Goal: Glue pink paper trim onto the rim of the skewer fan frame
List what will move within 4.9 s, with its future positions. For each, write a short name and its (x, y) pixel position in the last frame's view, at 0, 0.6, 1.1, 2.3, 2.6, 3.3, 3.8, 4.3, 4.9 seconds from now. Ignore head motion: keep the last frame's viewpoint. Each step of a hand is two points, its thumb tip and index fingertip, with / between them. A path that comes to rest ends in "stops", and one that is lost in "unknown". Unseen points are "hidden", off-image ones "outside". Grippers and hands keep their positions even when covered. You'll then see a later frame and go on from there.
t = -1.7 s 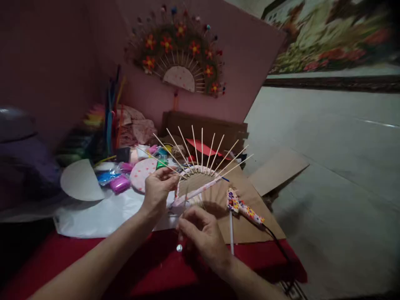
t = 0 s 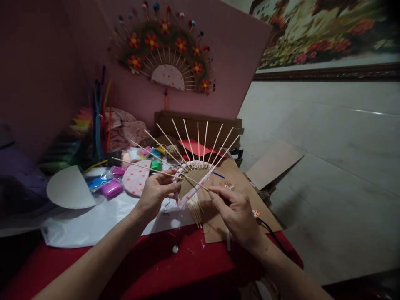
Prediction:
single wooden skewer: (201, 187) (201, 189) (204, 187) (200, 192) (203, 190) (206, 185) (206, 189) (202, 191) (198, 198)
left hand: (182, 185)/(179, 174) (182, 185)/(179, 174) (183, 186)/(180, 174) (178, 179)/(180, 181) (177, 177)/(180, 183) (176, 177)/(180, 183) (176, 178)/(178, 183) (180, 182)/(180, 183) (179, 181)/(180, 182)
right hand: (213, 194)/(205, 190) (213, 195)/(204, 191) (217, 192)/(208, 189) (206, 196)/(204, 203) (212, 193)/(207, 195) (217, 188)/(210, 189) (215, 194)/(207, 191) (212, 200)/(202, 196) (203, 210)/(196, 202)

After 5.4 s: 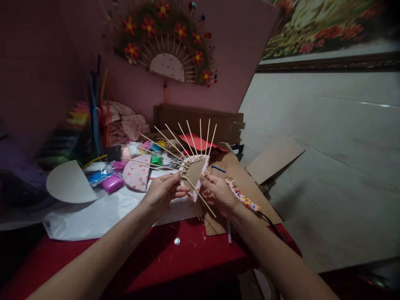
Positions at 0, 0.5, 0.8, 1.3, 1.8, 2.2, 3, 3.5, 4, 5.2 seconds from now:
semicircular cardboard fan frame with skewers and pink trim: (194, 168) (195, 168) (195, 169) (196, 169) (197, 169) (196, 170) (192, 171) (187, 169) (180, 165) (190, 166)
single wooden skewer: (201, 197) (201, 199) (198, 200) (197, 201) (191, 204) (190, 205) (189, 205) (186, 199) (184, 199) (203, 170)
left hand: (184, 175)/(184, 179) (182, 176)/(181, 174) (180, 175)/(175, 173) (183, 176)/(179, 175) (182, 175)/(179, 177) (183, 175)/(178, 177) (181, 175)/(174, 176) (175, 171)/(168, 171) (169, 167)/(162, 169) (175, 169)/(167, 169)
right hand: (200, 175)/(200, 184) (199, 178)/(197, 183) (198, 178)/(197, 182) (200, 178)/(200, 184) (199, 179)/(200, 185) (199, 180)/(199, 184) (194, 182)/(195, 188) (189, 183)/(186, 204) (179, 199)/(188, 213) (193, 170)/(199, 178)

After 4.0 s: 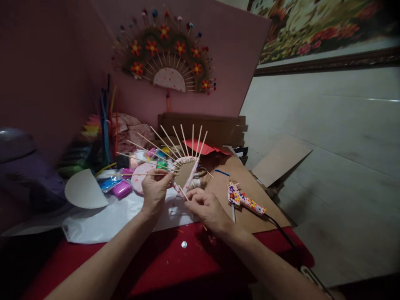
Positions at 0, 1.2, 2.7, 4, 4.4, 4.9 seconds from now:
semicircular cardboard fan frame with skewers and pink trim: (184, 170) (194, 171) (197, 172) (200, 171) (196, 173) (195, 175)
single wooden skewer: (189, 203) (207, 174) hidden hidden hidden hidden
left hand: (174, 172)/(168, 174) (180, 174)/(173, 174) (185, 175)/(181, 175) (174, 171)/(174, 166) (174, 169)/(174, 172) (174, 170)/(172, 174)
right hand: (185, 202)/(193, 216) (197, 174)/(203, 181) (198, 177)/(203, 184) (206, 174)/(209, 182) (201, 177)/(206, 185) (199, 178)/(205, 185)

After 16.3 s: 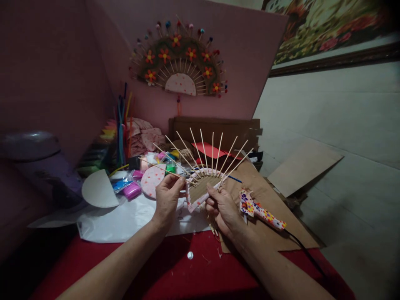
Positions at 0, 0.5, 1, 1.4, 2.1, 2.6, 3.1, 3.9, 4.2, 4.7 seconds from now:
semicircular cardboard fan frame with skewers and pink trim: (204, 181) (205, 179) (195, 172) (194, 171) (198, 178) (197, 179) (195, 178) (195, 177) (196, 169) (208, 170)
single wooden skewer: hidden hidden hidden (214, 182) (203, 193) (199, 196) (200, 196) (201, 194) (212, 191) hidden
left hand: (185, 177)/(185, 181) (202, 190)/(198, 181) (192, 183)/(187, 178) (190, 182)/(185, 179) (197, 187)/(193, 180) (195, 190)/(193, 178) (194, 192)/(193, 175) (192, 189)/(190, 174) (190, 183)/(187, 175) (194, 188)/(190, 187)
right hand: (209, 185)/(214, 191) (211, 182)/(215, 190) (220, 180)/(209, 186) (211, 185)/(206, 187) (203, 197)/(199, 190) (199, 200)/(193, 193) (200, 200)/(194, 194) (203, 200)/(198, 195) (209, 195)/(209, 192) (207, 192)/(210, 188)

